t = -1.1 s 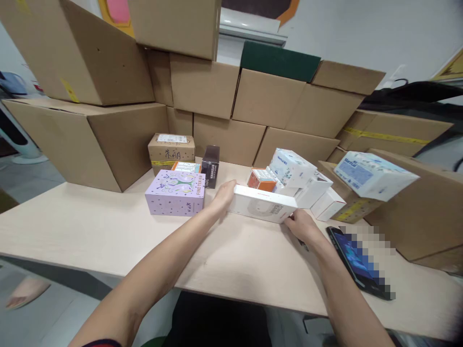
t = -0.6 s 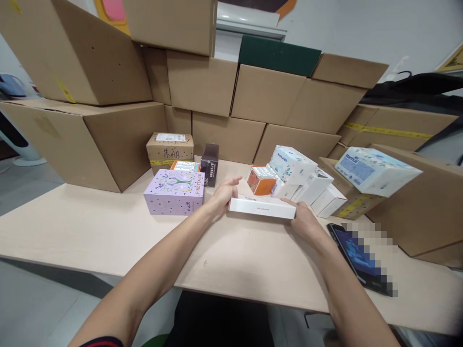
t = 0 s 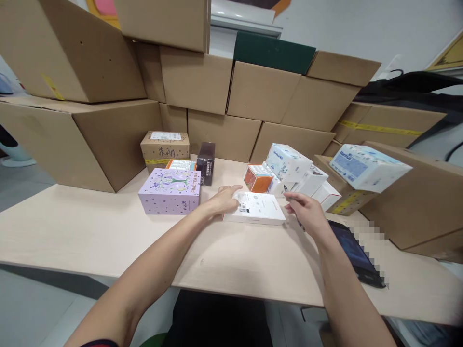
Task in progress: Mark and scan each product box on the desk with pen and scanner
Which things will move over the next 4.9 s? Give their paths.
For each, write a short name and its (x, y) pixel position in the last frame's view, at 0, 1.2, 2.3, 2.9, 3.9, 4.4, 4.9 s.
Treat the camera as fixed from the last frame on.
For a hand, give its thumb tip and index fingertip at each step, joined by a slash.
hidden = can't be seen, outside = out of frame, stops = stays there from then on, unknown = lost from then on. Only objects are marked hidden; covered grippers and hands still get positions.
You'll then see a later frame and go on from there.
flat white product box: (256, 207) (249, 211) (249, 211) (254, 211) (244, 206) stops
black pen: (299, 221) (288, 198) (289, 199) (299, 195) (290, 214) stops
left hand: (233, 206)/(241, 187) (262, 231)/(265, 227) (261, 232)/(265, 228) (259, 230)/(263, 228) (251, 223)/(253, 221) stops
right hand: (290, 200)/(283, 194) (275, 195)/(273, 202) (273, 195)/(274, 206) (287, 191)/(283, 199) (294, 204)/(297, 206) unknown

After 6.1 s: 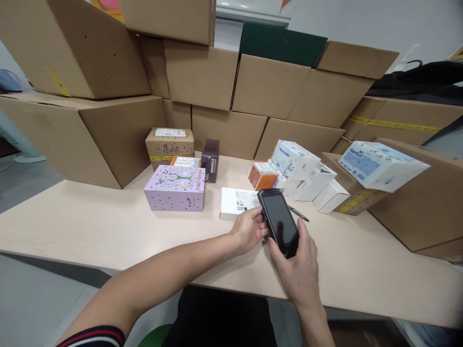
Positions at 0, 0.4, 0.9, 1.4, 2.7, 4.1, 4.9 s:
flat white product box: (242, 202) (242, 202) (242, 202) (242, 202) (259, 207) (283, 161) (282, 159)
black handheld scanner: (279, 222) (278, 221) (279, 221) (280, 221) (357, 245) (370, 253) (370, 253)
left hand: (263, 208)/(273, 209) (263, 208)/(272, 209) (262, 209)/(272, 209) (263, 208)/(272, 209) (248, 226)/(248, 194) (246, 208)/(251, 203) (250, 212)/(250, 209)
right hand: (271, 239)/(300, 217) (269, 239)/(299, 216) (269, 239)/(300, 215) (272, 239)/(303, 217) (339, 246)/(365, 234) (286, 168)/(309, 161) (219, 163)/(226, 156)

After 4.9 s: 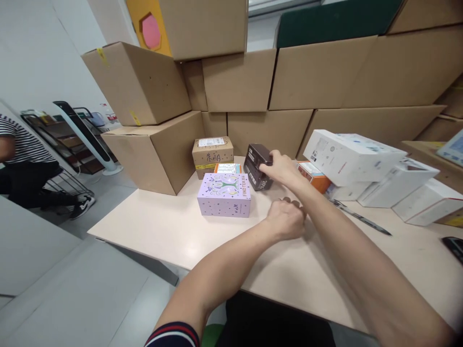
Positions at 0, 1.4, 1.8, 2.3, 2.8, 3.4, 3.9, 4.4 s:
dark brown product box: (258, 167) (303, 203) (301, 206) (301, 205) (315, 196) (310, 193) (309, 193) (305, 194)
left hand: (303, 219)/(302, 216) (281, 179)/(281, 178) (273, 185)/(274, 180) (269, 187)/(271, 180) (277, 186)/(277, 203) (283, 208)/(284, 192) (294, 203)/(289, 190) (284, 192)/(279, 185)
right hand: (262, 166)/(268, 158) (334, 209)/(332, 218) (333, 205)/(332, 221) (336, 228)/(329, 226) (358, 184)/(350, 196) (329, 203)/(325, 200) (332, 197)/(330, 203) (342, 194)/(339, 210)

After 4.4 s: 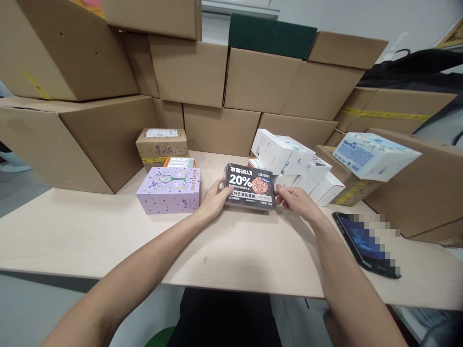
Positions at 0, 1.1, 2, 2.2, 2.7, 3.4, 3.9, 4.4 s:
black pen: hidden (306, 184) (275, 192) (277, 191) (291, 184) (286, 205) (286, 211) (286, 211)
black handheld scanner: (365, 244) (365, 244) (365, 244) (365, 244) (365, 244) (365, 244) (359, 240) (354, 237)
dark brown product box: (250, 188) (252, 200) (246, 197) (246, 197) (248, 199) stops
left hand: (231, 186)/(229, 180) (237, 199)/(241, 198) (236, 200)/(243, 197) stops
right hand: (276, 186)/(274, 200) (282, 181)/(280, 183) (251, 197)/(252, 205) (251, 197)/(254, 206) (263, 188)/(262, 195) (289, 215)/(296, 217) (314, 208)/(330, 205) (339, 238)/(369, 233)

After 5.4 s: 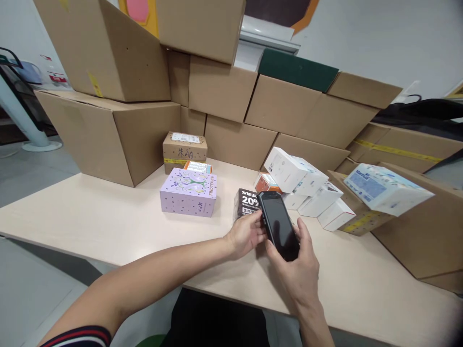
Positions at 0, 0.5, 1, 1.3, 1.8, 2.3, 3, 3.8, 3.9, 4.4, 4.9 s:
black handheld scanner: (279, 225) (279, 225) (279, 225) (282, 224) (370, 270) (377, 277) stops
dark brown product box: (250, 202) (250, 202) (250, 202) (250, 202) (265, 212) (263, 212) (256, 183) (258, 174) stops
purple patterned box: (189, 192) (189, 192) (189, 192) (189, 192) (189, 192) (189, 192) (189, 192) (204, 202) (223, 207) (252, 216) (263, 204)
left hand: (261, 210)/(273, 215) (262, 211)/(273, 214) (262, 210)/(273, 215) (264, 210)/(273, 216) (266, 232)/(275, 220) (258, 221)/(263, 211) (275, 257)/(272, 250) (276, 287)/(259, 274) (279, 291)/(266, 278) (238, 183)/(225, 203) (240, 184)/(246, 186)
right hand: (269, 240)/(298, 218) (269, 240)/(296, 216) (269, 240)/(298, 217) (272, 240)/(305, 218) (355, 264)/(397, 265) (329, 259)/(349, 233) (262, 184)/(269, 177) (222, 220)/(218, 185) (240, 226)/(238, 188) (278, 211)/(264, 217) (283, 211)/(281, 194)

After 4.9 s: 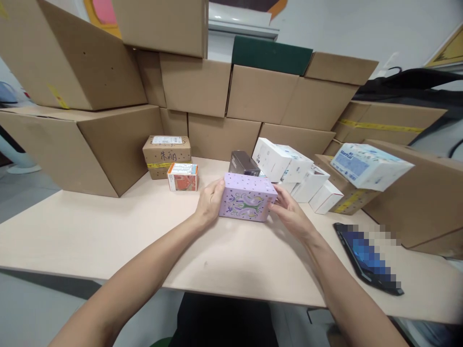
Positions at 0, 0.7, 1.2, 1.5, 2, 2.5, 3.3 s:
black pen: (283, 216) (283, 216) (289, 220) (291, 222) (314, 190) (293, 193) (290, 193)
purple patterned box: (247, 198) (251, 201) (248, 207) (254, 211) stops
left hand: (223, 181)/(231, 181) (222, 190)/(228, 179) (223, 200)/(225, 188) (228, 205)/(232, 190) (235, 198)/(231, 181) (238, 204)/(233, 185) (238, 203)/(233, 186)
right hand: (268, 202)/(266, 185) (280, 192)/(273, 191) (272, 217)/(271, 212) (283, 205)/(286, 210) (301, 188)/(306, 190) (279, 189)/(278, 197) (275, 190)/(275, 198)

